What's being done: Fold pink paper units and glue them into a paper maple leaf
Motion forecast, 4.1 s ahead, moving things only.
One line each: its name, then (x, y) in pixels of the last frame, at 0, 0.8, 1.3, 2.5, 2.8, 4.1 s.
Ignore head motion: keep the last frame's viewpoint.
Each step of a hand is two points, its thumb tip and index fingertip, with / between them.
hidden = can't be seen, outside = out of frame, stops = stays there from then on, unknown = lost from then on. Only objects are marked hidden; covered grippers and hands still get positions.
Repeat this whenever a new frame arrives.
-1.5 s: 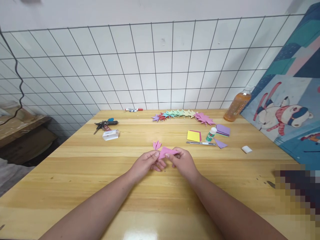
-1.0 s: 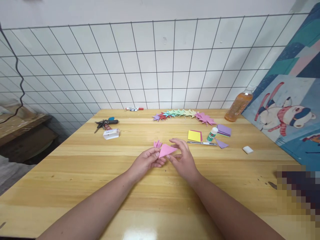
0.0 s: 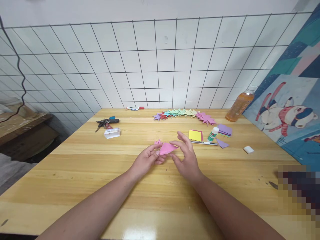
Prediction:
left hand: (162, 151)/(163, 145) (164, 156)/(166, 156) (166, 157)/(168, 159) (168, 159)/(168, 163) (167, 158)/(167, 165) (167, 157)/(167, 159)
right hand: (174, 154)/(170, 145) (168, 160)/(164, 157) (168, 156)/(169, 156) (170, 154)/(171, 156) (170, 154)/(171, 156) (165, 155)/(166, 156)

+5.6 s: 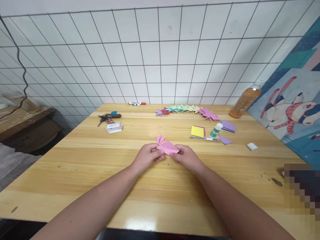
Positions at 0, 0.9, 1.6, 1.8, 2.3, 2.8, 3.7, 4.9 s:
pink origami paper: (168, 148) (174, 146) (171, 156) (171, 156) (170, 157) (172, 158) (170, 161) (172, 149)
left hand: (166, 150)/(165, 153) (163, 146)/(167, 150) (166, 150)/(167, 156) (165, 150)/(168, 155) (166, 148)/(167, 156) (167, 153)/(168, 159) (166, 153)/(166, 159) (166, 151)/(166, 157)
right hand: (169, 153)/(171, 153) (173, 150)/(173, 143) (171, 151)/(168, 149) (173, 151)/(168, 152) (174, 153)/(167, 154) (174, 147)/(169, 151) (171, 155)/(168, 160) (173, 147)/(175, 143)

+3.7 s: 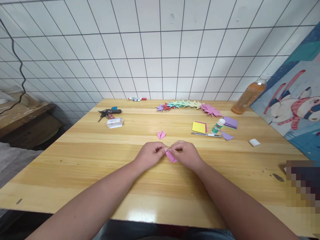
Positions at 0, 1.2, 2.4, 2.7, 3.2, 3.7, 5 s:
pink origami paper: (171, 156) (173, 145) (171, 146) (172, 147) (175, 146) (173, 151) (170, 158)
left hand: (167, 149)/(167, 154) (167, 146)/(166, 152) (171, 151)/(169, 157) (171, 152)/(168, 157) (173, 151)/(172, 157) (171, 154)/(169, 160) (171, 151)/(169, 152)
right hand: (172, 150)/(169, 155) (174, 142)/(176, 139) (173, 143)/(172, 134) (171, 146)/(170, 144) (173, 142)/(175, 145) (173, 145)/(171, 140) (174, 155)/(174, 158)

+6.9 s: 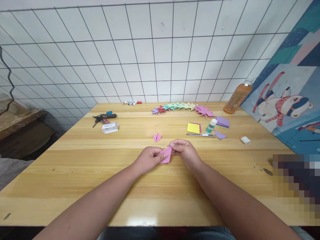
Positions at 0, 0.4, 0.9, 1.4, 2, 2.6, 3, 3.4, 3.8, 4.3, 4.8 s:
pink origami paper: (166, 155) (165, 154) (164, 152) (162, 151) (160, 147) (162, 145) (163, 144) (163, 143) (162, 145) (161, 145) (167, 157)
left hand: (167, 154)/(160, 162) (167, 154)/(161, 162) (167, 152)/(166, 158) (164, 148)/(162, 151) (163, 147)/(162, 152) (164, 149)/(163, 155) (165, 152)/(164, 158) (164, 150)/(163, 158) (165, 150)/(164, 153) (164, 149)/(163, 151) (167, 159)/(162, 164)
right hand: (170, 144)/(169, 147) (168, 144)/(167, 148) (166, 148)/(167, 151) (166, 150)/(167, 153) (170, 153)/(162, 149) (166, 150)/(167, 150) (167, 146)/(168, 146) (164, 148)/(164, 148) (164, 148)/(167, 151) (165, 147)/(168, 151) (165, 150)/(167, 153)

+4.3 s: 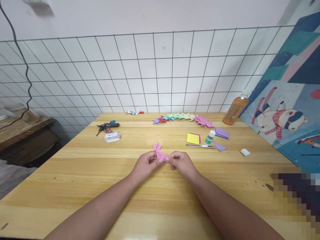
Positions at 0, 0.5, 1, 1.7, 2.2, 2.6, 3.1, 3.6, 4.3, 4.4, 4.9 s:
pink origami paper: (161, 155) (167, 167) (161, 159) (163, 164) (162, 159) (161, 161) (161, 159) (163, 159) (161, 154) stops
left hand: (164, 159)/(163, 161) (166, 169)/(161, 175) (163, 161)/(161, 166) (163, 161)/(163, 167) (160, 156)/(159, 161) (162, 159)/(162, 155) (161, 161)/(163, 159) (164, 162)/(163, 162) (162, 159)/(160, 153) (162, 159)/(159, 152) (163, 158)/(161, 155)
right hand: (165, 157)/(168, 162) (164, 160)/(167, 163) (165, 162)/(167, 165) (163, 166)/(165, 168) (167, 162)/(163, 158) (164, 161)/(161, 164) (166, 160)/(164, 160) (164, 163)/(165, 162) (166, 159)/(166, 161) (165, 161)/(167, 163) (165, 162)/(167, 164)

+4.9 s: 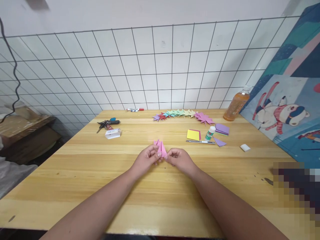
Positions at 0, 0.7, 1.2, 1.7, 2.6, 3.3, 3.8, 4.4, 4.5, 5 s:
pink origami paper: (162, 151) (163, 157) (159, 155) (164, 158) (165, 163) (163, 162) (165, 162) (164, 162) stops
left hand: (163, 153)/(161, 151) (165, 159)/(165, 162) (164, 157)/(162, 158) (165, 158)/(162, 160) stops

